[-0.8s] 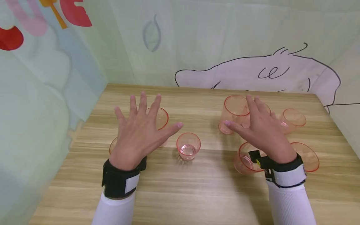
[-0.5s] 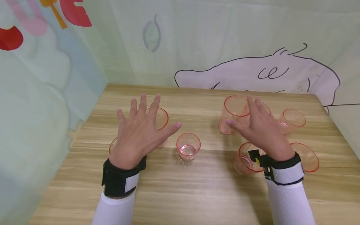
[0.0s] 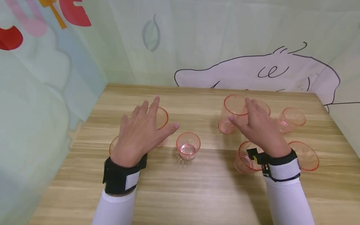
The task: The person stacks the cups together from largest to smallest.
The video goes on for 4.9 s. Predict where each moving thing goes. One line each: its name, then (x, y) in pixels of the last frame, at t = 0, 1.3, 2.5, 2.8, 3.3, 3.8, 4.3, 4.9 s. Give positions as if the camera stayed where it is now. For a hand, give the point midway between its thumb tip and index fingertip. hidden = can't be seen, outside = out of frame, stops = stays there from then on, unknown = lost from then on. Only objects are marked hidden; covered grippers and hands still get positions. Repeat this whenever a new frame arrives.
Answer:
tall pink transparent cup: (159, 125) (160, 126) (161, 114) (165, 112) (174, 112) (184, 110) (193, 110) (204, 115)
tall pink transparent cup: (232, 114) (230, 115) (227, 116) (226, 117) (225, 120) (224, 121) (223, 124) (221, 129)
left hand: (161, 111) (155, 118) (158, 109) (160, 108) (166, 107) (169, 106) (176, 108) (190, 111)
right hand: (230, 107) (230, 111) (224, 114) (223, 115) (222, 117) (220, 119) (219, 121) (217, 123)

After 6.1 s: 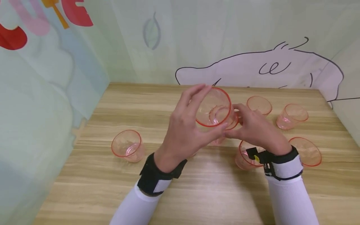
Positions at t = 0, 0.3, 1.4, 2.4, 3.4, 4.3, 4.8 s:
tall pink transparent cup: (216, 111) (220, 110) (226, 115) stops
left hand: (212, 106) (217, 105) (219, 109) (205, 109) (183, 112) (167, 119) (158, 123)

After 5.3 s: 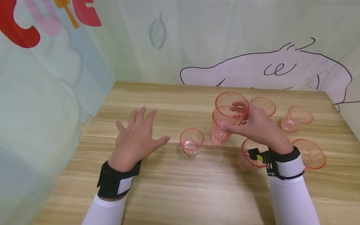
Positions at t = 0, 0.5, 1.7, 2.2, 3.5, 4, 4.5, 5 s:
pink faceted plastic tumbler: (118, 141) hidden (146, 139) (152, 133) (166, 119) (172, 114) (177, 112) (183, 110)
left hand: (155, 124) (149, 130) (142, 131) (148, 125) (161, 105) (167, 100) (166, 97) (170, 95)

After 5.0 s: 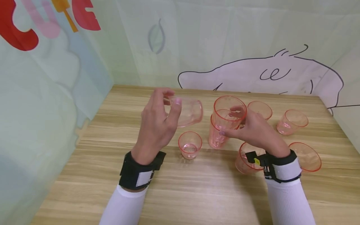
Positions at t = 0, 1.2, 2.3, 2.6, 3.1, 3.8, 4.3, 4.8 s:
pink faceted plastic tumbler: (183, 112) (201, 105) (218, 104) (222, 103) (227, 102) (232, 104) stops
left hand: (170, 97) (186, 94) (209, 101) (212, 100) (220, 98) (227, 99) (226, 100) (224, 101)

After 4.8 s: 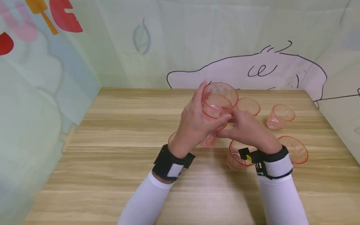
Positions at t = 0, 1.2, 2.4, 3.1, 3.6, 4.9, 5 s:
pink faceted plastic tumbler: (239, 155) (239, 155) (239, 155) (239, 154) (239, 153) (248, 140) (250, 137)
right hand: (209, 123) (217, 130) (226, 141) (222, 146) (223, 148) (235, 135) (237, 132)

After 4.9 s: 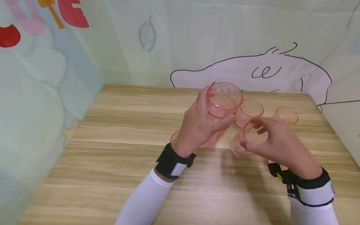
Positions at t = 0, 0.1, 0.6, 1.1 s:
pink faceted plastic tumbler: (249, 138) (251, 134) (258, 124) (262, 116)
right hand: (236, 132) (239, 129) (248, 119) (260, 109)

